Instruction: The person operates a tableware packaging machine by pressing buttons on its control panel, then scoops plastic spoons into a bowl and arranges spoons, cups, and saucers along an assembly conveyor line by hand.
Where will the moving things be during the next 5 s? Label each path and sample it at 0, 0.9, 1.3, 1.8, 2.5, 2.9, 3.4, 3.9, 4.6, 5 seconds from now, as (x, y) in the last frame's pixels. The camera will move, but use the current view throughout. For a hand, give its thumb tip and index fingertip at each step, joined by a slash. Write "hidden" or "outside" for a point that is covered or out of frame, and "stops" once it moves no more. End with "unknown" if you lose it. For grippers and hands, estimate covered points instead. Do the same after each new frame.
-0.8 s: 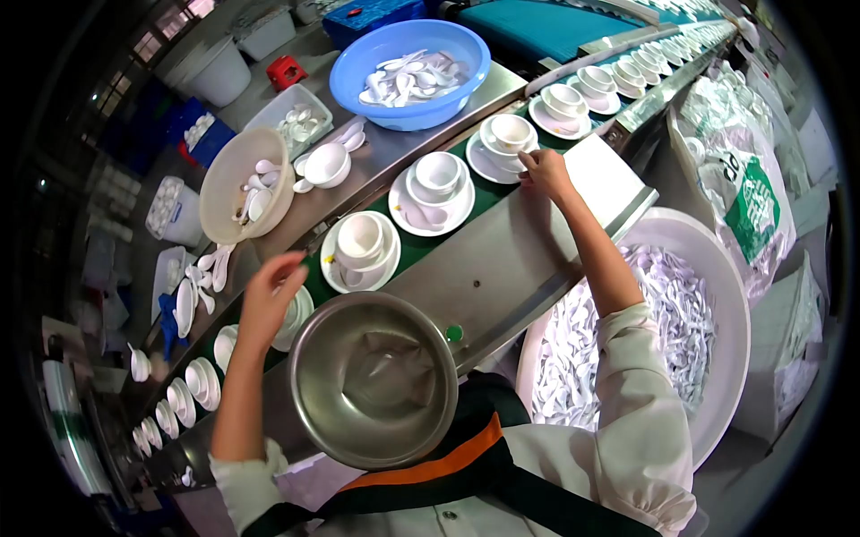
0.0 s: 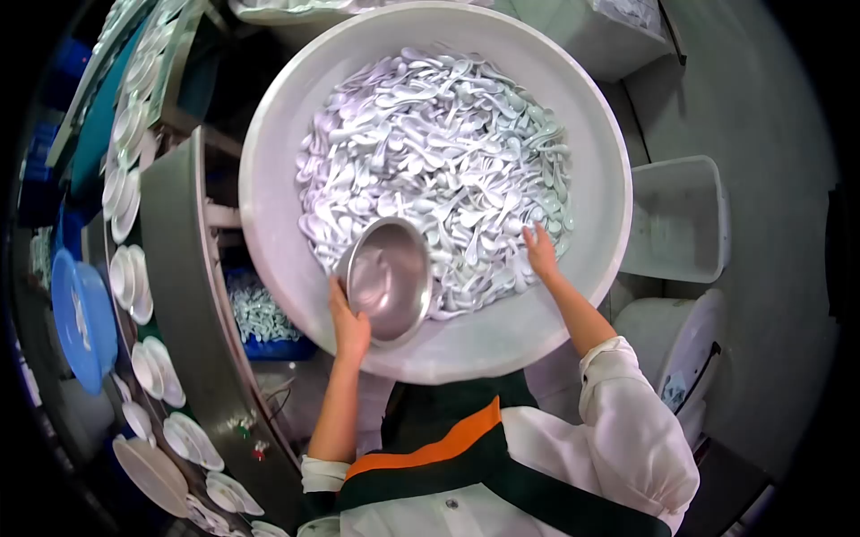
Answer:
stainless steel bowl: (388, 279) (377, 251) (430, 250) (305, 389) (311, 456) stops
bunch of white spoons: hidden (371, 252) (431, 238) (311, 363) (308, 456) stops
white soup spoon: hidden hidden hidden hidden hidden hidden (285, 532) (267, 529) (279, 536) hidden
white soup spoon: hidden hidden hidden hidden hidden hidden hidden hidden (260, 500) (203, 429)
left hand: (357, 312)/(329, 276) (358, 258)/(357, 249) (398, 288)/(396, 280) (289, 493)/(283, 472) outside outside (306, 529)/(291, 529) (269, 528)/(265, 529) (284, 506)/(285, 509) (239, 523)/(242, 520)
right hand: (525, 230)/(536, 222) (385, 248)/(380, 242) (446, 255)/(422, 236) (313, 496)/(234, 464) (238, 522)/(230, 519) outside (191, 514)/(183, 503) (217, 475)/(212, 475) (249, 491)/(241, 493) (182, 415)/(184, 410)

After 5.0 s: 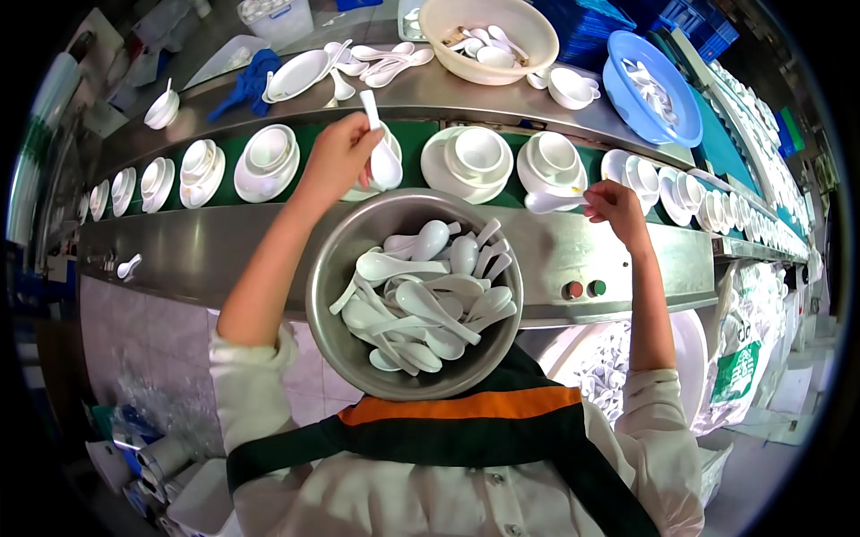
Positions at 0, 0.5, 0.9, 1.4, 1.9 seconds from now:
white soup spoon: (380, 145) (278, 183) (278, 183) hidden hidden
white soup spoon: (555, 201) (500, 179) (460, 177) stops
white soup spoon: hidden hidden (413, 267) (404, 156) (441, 149)
white soup spoon: hidden hidden (505, 260) (508, 186) (465, 184)
left hand: (380, 135)/(378, 143) (376, 169)/(374, 164) (395, 275)/(398, 261) (421, 155)/(424, 154) (448, 141)/(452, 152)
right hand: (590, 195)/(587, 196) (535, 177)/(537, 155) (536, 241)/(541, 232) (522, 185)/(532, 187) (557, 189)/(560, 203)

